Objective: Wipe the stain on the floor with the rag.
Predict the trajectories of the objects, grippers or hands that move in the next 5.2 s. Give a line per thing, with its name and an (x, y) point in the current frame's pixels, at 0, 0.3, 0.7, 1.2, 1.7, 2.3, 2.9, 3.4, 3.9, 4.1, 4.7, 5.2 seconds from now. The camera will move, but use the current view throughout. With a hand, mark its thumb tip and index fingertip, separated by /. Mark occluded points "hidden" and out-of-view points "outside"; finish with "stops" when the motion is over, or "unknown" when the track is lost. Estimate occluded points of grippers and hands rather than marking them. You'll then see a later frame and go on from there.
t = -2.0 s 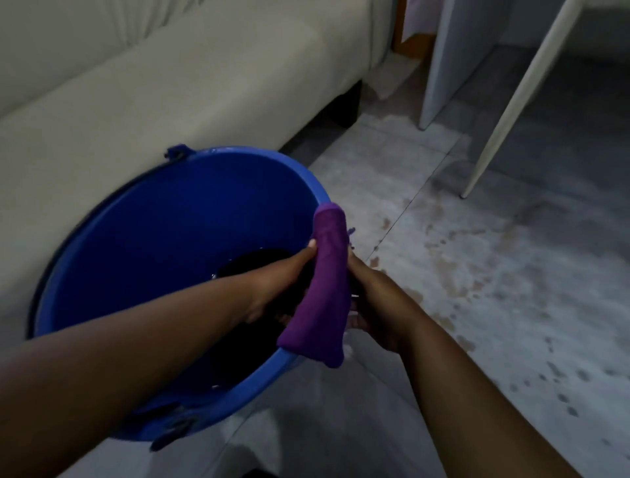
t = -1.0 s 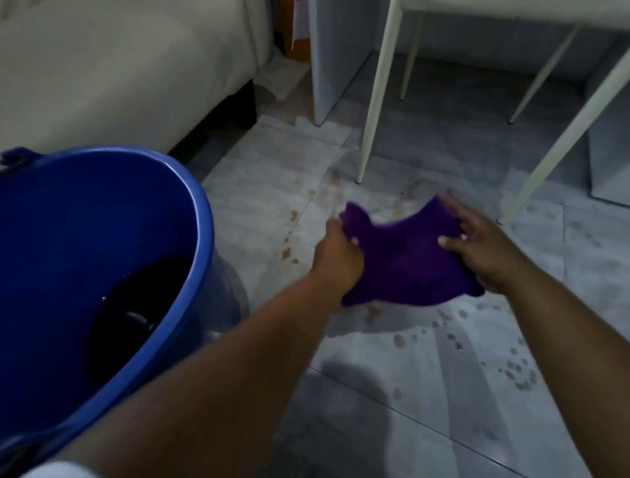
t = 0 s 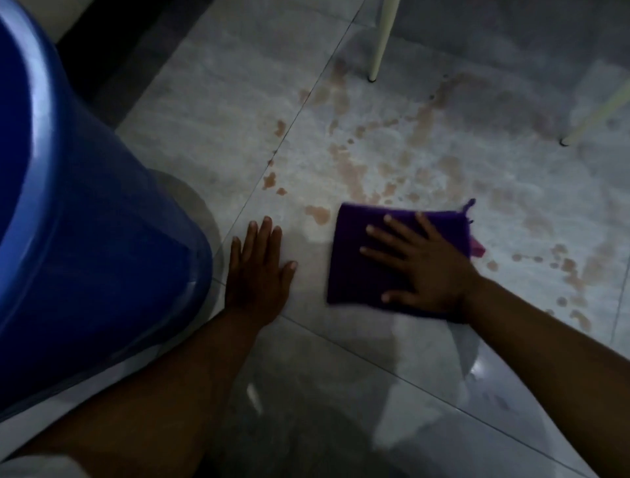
purple rag: (400, 260) (341, 200) (383, 208) (296, 210) (386, 152) (319, 71) (312, 79) (423, 169) (410, 141) (460, 138) (436, 69) (492, 121)
left hand: (291, 261)/(276, 227) (285, 255)/(262, 222) (287, 256)/(255, 226) (278, 243)/(243, 215) (319, 205)/(281, 181) (323, 207)/(284, 182) (321, 204)/(283, 181) (325, 206)/(289, 178) (381, 192)/(342, 160) stops
right hand: (382, 293)/(365, 248) (308, 221)/(313, 179) (361, 233)/(353, 194) (278, 238)/(265, 203) (353, 166)/(358, 129) (295, 87)/(299, 56) (285, 90)/(297, 61) (399, 190)/(395, 155) (385, 163)/(377, 129) (436, 162)/(430, 125) (405, 87)/(405, 57) (455, 115)/(482, 93)

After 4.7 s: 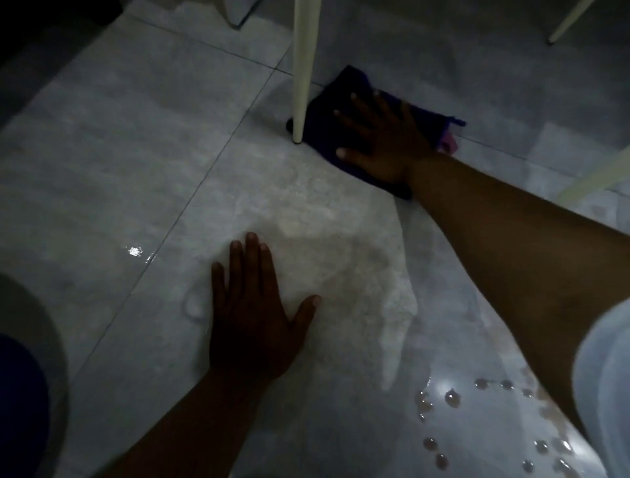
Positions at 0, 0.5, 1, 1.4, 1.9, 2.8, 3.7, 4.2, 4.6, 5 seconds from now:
purple rag: (372, 132) (441, 198) (567, 460) (468, 450) outside (592, 205) outside outside outside outside
left hand: (310, 296)/(260, 248) (311, 295)/(261, 246) (299, 302)/(258, 242) (395, 383)/(383, 317) (424, 358)/(404, 319) (488, 315)/(449, 249) (481, 313)/(442, 247) (517, 338)/(487, 276) (552, 376)/(523, 309) (550, 368)/(523, 302)
right hand: (337, 151)/(338, 113) (398, 190)/(429, 161) outside/(513, 411) outside/(420, 393) (624, 443)/(624, 365) (550, 203)/(558, 166) outside outside outside outside

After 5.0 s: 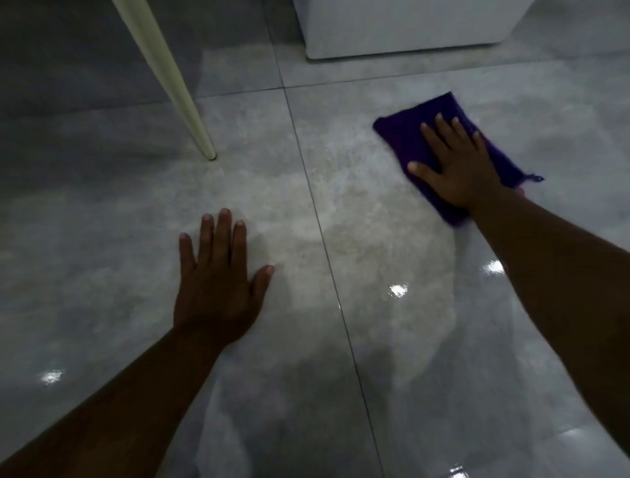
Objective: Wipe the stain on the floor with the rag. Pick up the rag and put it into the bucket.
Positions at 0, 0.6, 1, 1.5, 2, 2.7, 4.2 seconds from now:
purple rag: (449, 158) (384, 234) (492, 336) (172, 410) (203, 292) outside hidden
left hand: (268, 263)/(237, 222) (268, 260)/(239, 219) (216, 328)/(185, 273) outside outside outside unknown
right hand: (409, 165)/(425, 128) (357, 270)/(348, 217) (458, 368)/(443, 300) outside/(118, 408) (163, 333)/(164, 257) outside/(183, 401) unknown

